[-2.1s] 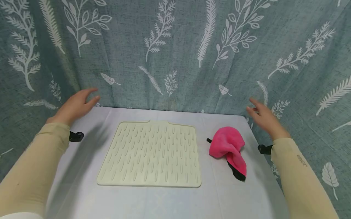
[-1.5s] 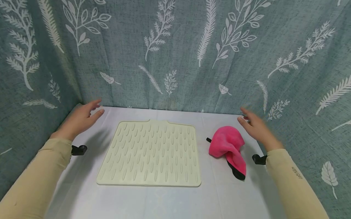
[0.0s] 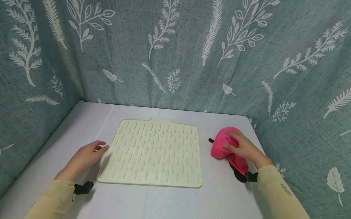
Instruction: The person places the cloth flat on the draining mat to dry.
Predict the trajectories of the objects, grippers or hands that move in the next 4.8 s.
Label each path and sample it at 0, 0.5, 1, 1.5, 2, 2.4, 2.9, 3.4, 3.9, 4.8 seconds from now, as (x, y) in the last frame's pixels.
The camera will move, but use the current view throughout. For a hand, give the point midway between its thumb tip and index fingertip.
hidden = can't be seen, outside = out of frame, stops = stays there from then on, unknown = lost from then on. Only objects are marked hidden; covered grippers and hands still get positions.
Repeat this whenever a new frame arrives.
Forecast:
pink cloth with black trim: (230, 147) (230, 147) (230, 148) (228, 141) (217, 126) (204, 118) (185, 120) (163, 133) (161, 143) (161, 143)
left hand: (104, 145) (104, 153) (103, 154) (103, 155) (102, 155) (102, 155) (102, 155) (102, 155) (103, 155) (124, 131)
right hand: (221, 139) (221, 144) (222, 146) (224, 130) (215, 113) (200, 104) (179, 106) (160, 117) (166, 119) (180, 134)

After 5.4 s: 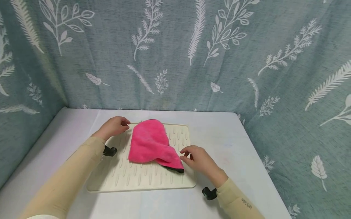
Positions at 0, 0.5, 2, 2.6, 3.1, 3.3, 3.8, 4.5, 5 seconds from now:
pink cloth with black trim: (152, 145) (153, 145) (145, 142) (144, 145) stops
right hand: (176, 156) (175, 168) (184, 145) (183, 138) (169, 128) (163, 126) (155, 128) (148, 133) (152, 131)

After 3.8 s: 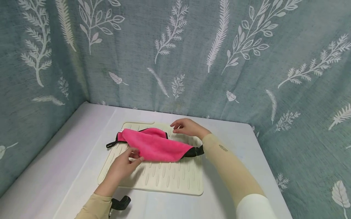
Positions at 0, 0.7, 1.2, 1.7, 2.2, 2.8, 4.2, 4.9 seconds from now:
pink cloth with black trim: (154, 145) (155, 145) (155, 146) (158, 155) (158, 156) (158, 155) (158, 155) (161, 155)
left hand: (138, 154) (139, 153) (136, 153) (124, 153) (125, 152) (126, 136) (130, 136) (135, 125)
right hand: (168, 129) (161, 133) (165, 132) (180, 127) (180, 129) (188, 143) (185, 172) (192, 183)

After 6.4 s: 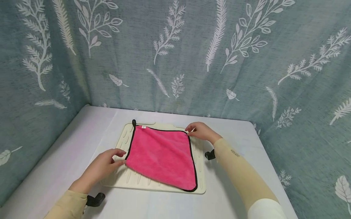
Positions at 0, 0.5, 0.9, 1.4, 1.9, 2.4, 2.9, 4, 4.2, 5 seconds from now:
left hand: (122, 157) (127, 162) (127, 162) (126, 157) (124, 159) (124, 166) (125, 171) (124, 168) (125, 155) (141, 126)
right hand: (182, 133) (180, 134) (180, 134) (185, 130) (186, 131) (190, 146) (188, 182) (188, 183) (188, 176) (187, 187)

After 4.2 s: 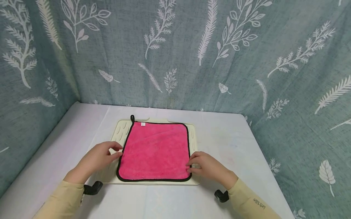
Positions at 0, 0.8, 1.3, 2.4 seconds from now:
left hand: (119, 152) (134, 123) (133, 122) (131, 124)
right hand: (182, 170) (183, 180) (184, 178) (187, 143)

